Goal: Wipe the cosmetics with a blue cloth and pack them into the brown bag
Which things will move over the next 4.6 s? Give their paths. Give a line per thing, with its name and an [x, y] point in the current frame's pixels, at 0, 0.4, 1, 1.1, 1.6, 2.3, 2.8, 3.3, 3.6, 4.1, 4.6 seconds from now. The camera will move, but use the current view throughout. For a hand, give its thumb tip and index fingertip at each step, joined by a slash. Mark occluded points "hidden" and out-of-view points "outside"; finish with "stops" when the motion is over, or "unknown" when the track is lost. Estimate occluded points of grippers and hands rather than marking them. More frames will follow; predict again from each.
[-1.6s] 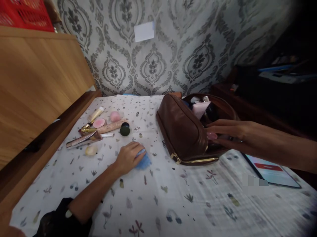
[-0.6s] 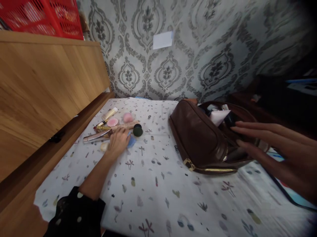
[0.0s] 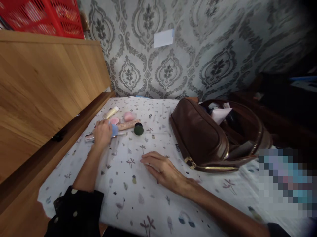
blue cloth: [114, 130] [107, 131] [107, 131] [107, 135] [107, 134] [98, 138] [91, 141] [136, 150] [141, 146] [165, 151] [152, 151]
clear red lip gloss tube: hidden hidden hidden hidden hidden hidden hidden [149, 148] [152, 153] [165, 156] [153, 162]
left hand: [110, 124]/[110, 124] [101, 127]/[105, 124] [104, 128]/[105, 125] [104, 128]/[104, 125] [105, 129]/[108, 126] [96, 130]/[93, 132] [99, 132]/[95, 135] [146, 147]/[143, 148] [148, 137]/[146, 134] [159, 156]/[168, 151] [152, 145]/[155, 139]
right hand: [148, 165]/[141, 165] [145, 167]/[139, 167] [145, 166]/[139, 167] [146, 167]/[140, 169] [146, 174]/[140, 174] [146, 174]/[141, 175] [146, 175]/[140, 176] [154, 156]/[150, 147] [156, 156]/[157, 148] [156, 157]/[160, 154] [155, 160]/[154, 153]

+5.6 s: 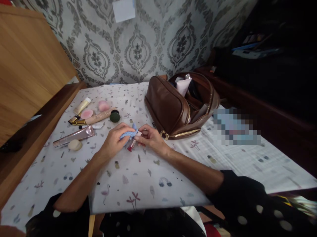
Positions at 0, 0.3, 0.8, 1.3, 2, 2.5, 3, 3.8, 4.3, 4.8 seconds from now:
blue cloth: [130, 134] [130, 138] [125, 139] [129, 137] [126, 139] [130, 142] [127, 137] [127, 138] [130, 142] [146, 133]
clear red lip gloss tube: [133, 142] [139, 135] [138, 136] [137, 137] [138, 138] [140, 137] [139, 140] [138, 140] [139, 138] [199, 98]
left hand: [129, 134]/[136, 132] [126, 138]/[135, 138] [124, 139]/[131, 139] [127, 137]/[136, 136] [125, 139]/[132, 140] [129, 142]/[139, 142] [125, 138]/[134, 137] [127, 138]/[134, 136] [129, 143]/[136, 143] [152, 131]/[151, 136]
right hand: [134, 137]/[140, 133] [138, 132]/[142, 126] [137, 133]/[138, 125] [137, 135]/[135, 126] [137, 135]/[136, 125] [136, 135]/[135, 128] [137, 134]/[135, 126] [137, 134]/[135, 127] [138, 132]/[136, 125] [206, 95]/[206, 83]

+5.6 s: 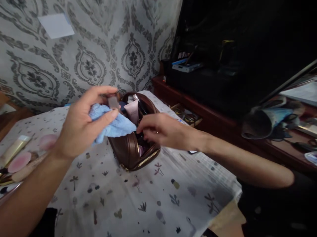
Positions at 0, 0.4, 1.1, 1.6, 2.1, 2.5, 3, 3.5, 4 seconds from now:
blue cloth: [112, 123] [109, 126] [109, 129] [107, 129] [106, 132] [100, 136] [123, 133] [132, 137] [138, 140]
clear red lip gloss tube: [114, 104] [110, 108] [112, 112] [109, 112] [108, 114] [107, 120] [138, 124] [143, 126] hidden
bottle with round pink cap: [141, 150] [141, 150] [142, 151] [140, 150] [139, 151] [146, 145] [153, 140] stops
left hand: [119, 111]/[117, 91] [115, 114]/[111, 96] [115, 117]/[112, 101] [113, 115]/[109, 102] [112, 116]/[108, 104] [107, 118]/[103, 107] [134, 117]/[137, 111] [141, 125]/[140, 123] [143, 130]/[144, 128]
right hand: [141, 131]/[136, 135] [136, 148]/[134, 150] [144, 153]/[142, 155] [142, 155]/[140, 157] [141, 157]/[139, 154] [147, 147]/[149, 149] [153, 141]/[154, 145] stops

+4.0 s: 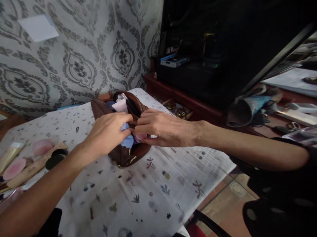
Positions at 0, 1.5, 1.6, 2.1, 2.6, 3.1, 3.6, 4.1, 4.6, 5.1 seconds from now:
blue cloth: [127, 137] [121, 135] [120, 135] [124, 136] [130, 140] [119, 137] [118, 135] [104, 126] [101, 130] [121, 133]
bottle with round pink cap: [140, 136] [138, 134] [138, 133] [139, 130] [139, 131] [133, 137] stops
left hand: [130, 127]/[132, 125] [126, 125]/[132, 118] [125, 125]/[131, 119] [137, 132]/[133, 127] [142, 132]/[136, 129] [131, 129]/[124, 133] [127, 124]/[123, 129] [111, 110]/[110, 119] [107, 115]/[107, 120] [129, 143]/[136, 141]
right hand: [140, 138]/[141, 141] [138, 135]/[140, 138] [138, 134]/[141, 137] [147, 126]/[137, 128] [143, 126]/[136, 133] [148, 132]/[149, 137] [144, 133]/[144, 138] [132, 126]/[129, 130] [128, 128]/[128, 127] [131, 128]/[128, 127]

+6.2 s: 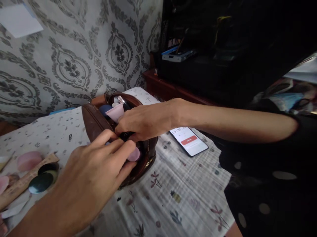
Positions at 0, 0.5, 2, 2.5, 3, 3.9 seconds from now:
blue cloth: [114, 152] [122, 153] hidden [107, 146] [119, 145] [106, 152]
bottle with round pink cap: [133, 154] [128, 149] hidden [115, 140] [123, 141] [112, 147]
black cosmetic bottle: [126, 136] [133, 133] [134, 133] [133, 135] [133, 137] hidden
left hand: [132, 155]/[132, 156] [129, 147]/[127, 151] unknown
right hand: [130, 140]/[127, 142] [137, 135]/[130, 140] [140, 135]/[130, 136] [138, 137]/[129, 136] [135, 141]/[130, 137] [136, 142]/[120, 147]

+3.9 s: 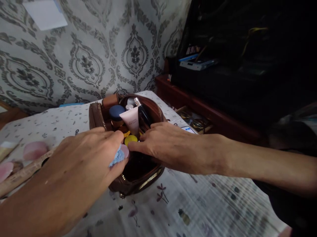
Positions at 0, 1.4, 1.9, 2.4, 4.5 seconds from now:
blue cloth: [117, 157] hidden [119, 151] [122, 148] [118, 143]
black cosmetic bottle: hidden [151, 129] [149, 130] [148, 132] [141, 145]
right hand: [149, 149]/[130, 152] [153, 133]/[136, 131] unknown

